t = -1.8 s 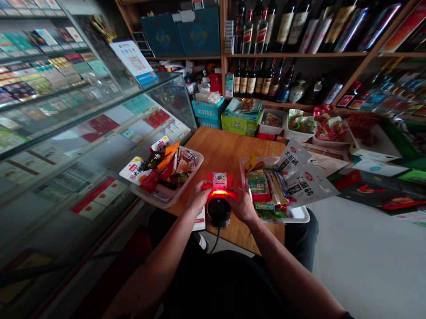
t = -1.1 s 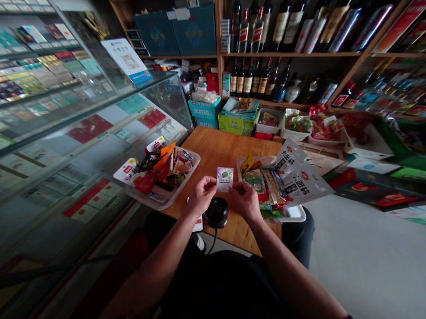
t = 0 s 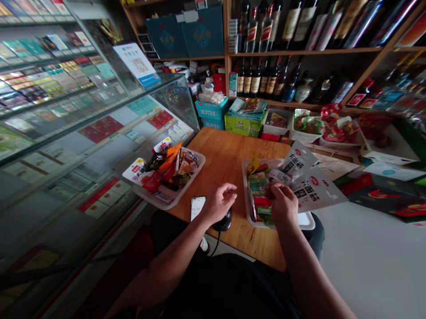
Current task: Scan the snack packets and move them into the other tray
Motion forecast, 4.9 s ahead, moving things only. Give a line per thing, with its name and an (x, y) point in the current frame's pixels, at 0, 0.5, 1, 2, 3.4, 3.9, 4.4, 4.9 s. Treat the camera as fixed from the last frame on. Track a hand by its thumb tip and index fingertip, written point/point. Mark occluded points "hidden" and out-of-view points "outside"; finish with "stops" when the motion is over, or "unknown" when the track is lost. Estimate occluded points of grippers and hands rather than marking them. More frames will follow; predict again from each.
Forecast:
orange snack packet: (173, 152) (173, 152) (168, 160) (183, 175) (223, 182) (225, 180) (224, 183) (224, 183)
left hand: (236, 195)/(238, 190) (212, 193)/(213, 187) (166, 173)/(159, 167) (165, 168)/(166, 170) (211, 191)/(209, 194) (211, 185)/(210, 189) stops
right hand: (272, 185)/(275, 187) (256, 186)/(259, 188) (250, 190)/(253, 190) (235, 191)/(238, 191) (232, 190)/(232, 193) (234, 189)/(231, 190) (232, 192)/(228, 193) (231, 193)/(228, 195)

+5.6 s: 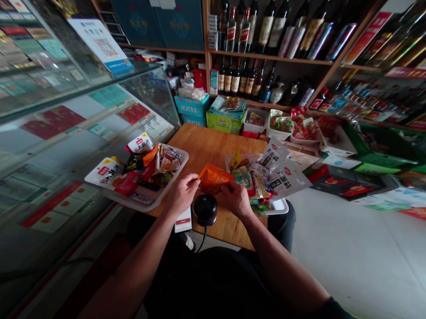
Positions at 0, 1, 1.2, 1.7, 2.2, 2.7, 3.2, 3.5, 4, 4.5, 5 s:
orange snack packet: (214, 178) (277, 154) (279, 153) (271, 159) (266, 159) stops
left hand: (200, 181)/(201, 180) (268, 146)/(272, 146) (271, 144)/(274, 145) (269, 156)/(271, 154) (264, 159)/(266, 156) (260, 167)/(262, 158) (204, 202)/(204, 194) (152, 192)/(152, 187) (132, 170)/(128, 166) (142, 172)/(139, 168) (135, 172)/(129, 166)
right hand: (223, 186)/(222, 190) (289, 166)/(281, 171) (288, 165)/(280, 170) (275, 168)/(271, 172) unknown

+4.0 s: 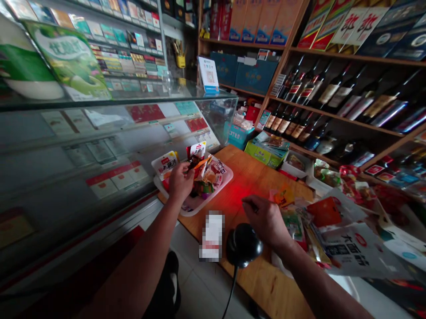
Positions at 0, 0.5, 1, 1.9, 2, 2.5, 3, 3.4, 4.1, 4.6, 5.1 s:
orange snack packet: (200, 165) (202, 165) (200, 162) (230, 179) (234, 181) (242, 177) (248, 178) (245, 179) (249, 176) (245, 178) (243, 184)
left hand: (193, 170)/(191, 165) (197, 174)/(195, 171) (193, 173)/(190, 165) (210, 181)/(221, 182) (217, 186)/(221, 184) (227, 190)/(224, 185) (231, 194)/(228, 191) (232, 194)/(228, 195) (241, 202)/(246, 198) (230, 188)/(229, 181) (232, 190)/(233, 191)
right hand: (245, 204)/(241, 204) (206, 164)/(203, 156) (209, 154)/(207, 155) (246, 173)/(241, 172) (251, 177)/(243, 172) (259, 189)/(256, 179) (256, 185)/(255, 186) (254, 183)/(253, 186) unknown

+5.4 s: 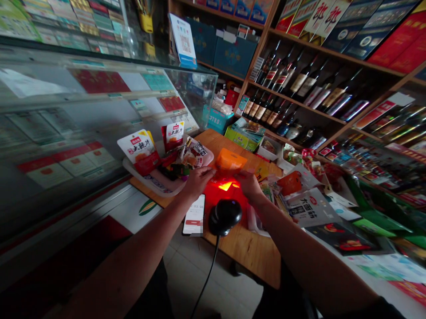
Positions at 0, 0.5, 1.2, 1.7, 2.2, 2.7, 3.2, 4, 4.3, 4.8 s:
orange snack packet: (229, 167) (231, 173) (238, 172) (242, 172) (288, 190) (329, 217) (321, 215) (312, 212) (307, 213) (307, 213)
left hand: (216, 171)/(217, 174) (218, 176)/(219, 178) (223, 175)/(223, 175) (241, 182)/(243, 178) (288, 217)/(299, 202) (330, 254)/(345, 226) (322, 244)/(334, 219) unknown
right hand: (234, 176)/(231, 177) (234, 183)/(232, 185) (242, 178)/(241, 183) (249, 178)/(243, 176) (299, 198)/(286, 208) (340, 228)/(326, 228) (329, 225)/(320, 219) (323, 224)/(323, 226) (329, 236)/(320, 236) (269, 268)/(264, 272)

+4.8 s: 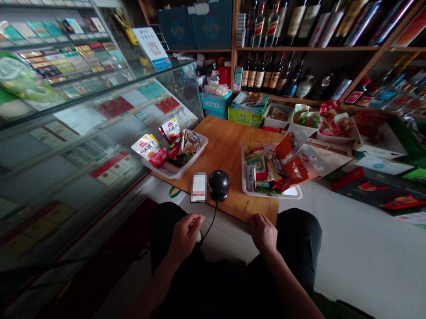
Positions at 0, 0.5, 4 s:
left hand: (201, 219)/(204, 219) (169, 233)/(164, 220) (146, 153)/(142, 152)

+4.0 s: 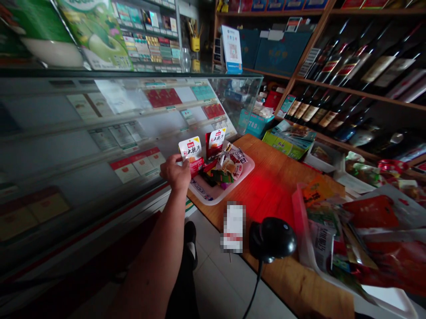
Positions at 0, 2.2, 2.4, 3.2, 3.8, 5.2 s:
red and white snack pouch: (192, 156) hidden (269, 194) (295, 182) (301, 198) (280, 179)

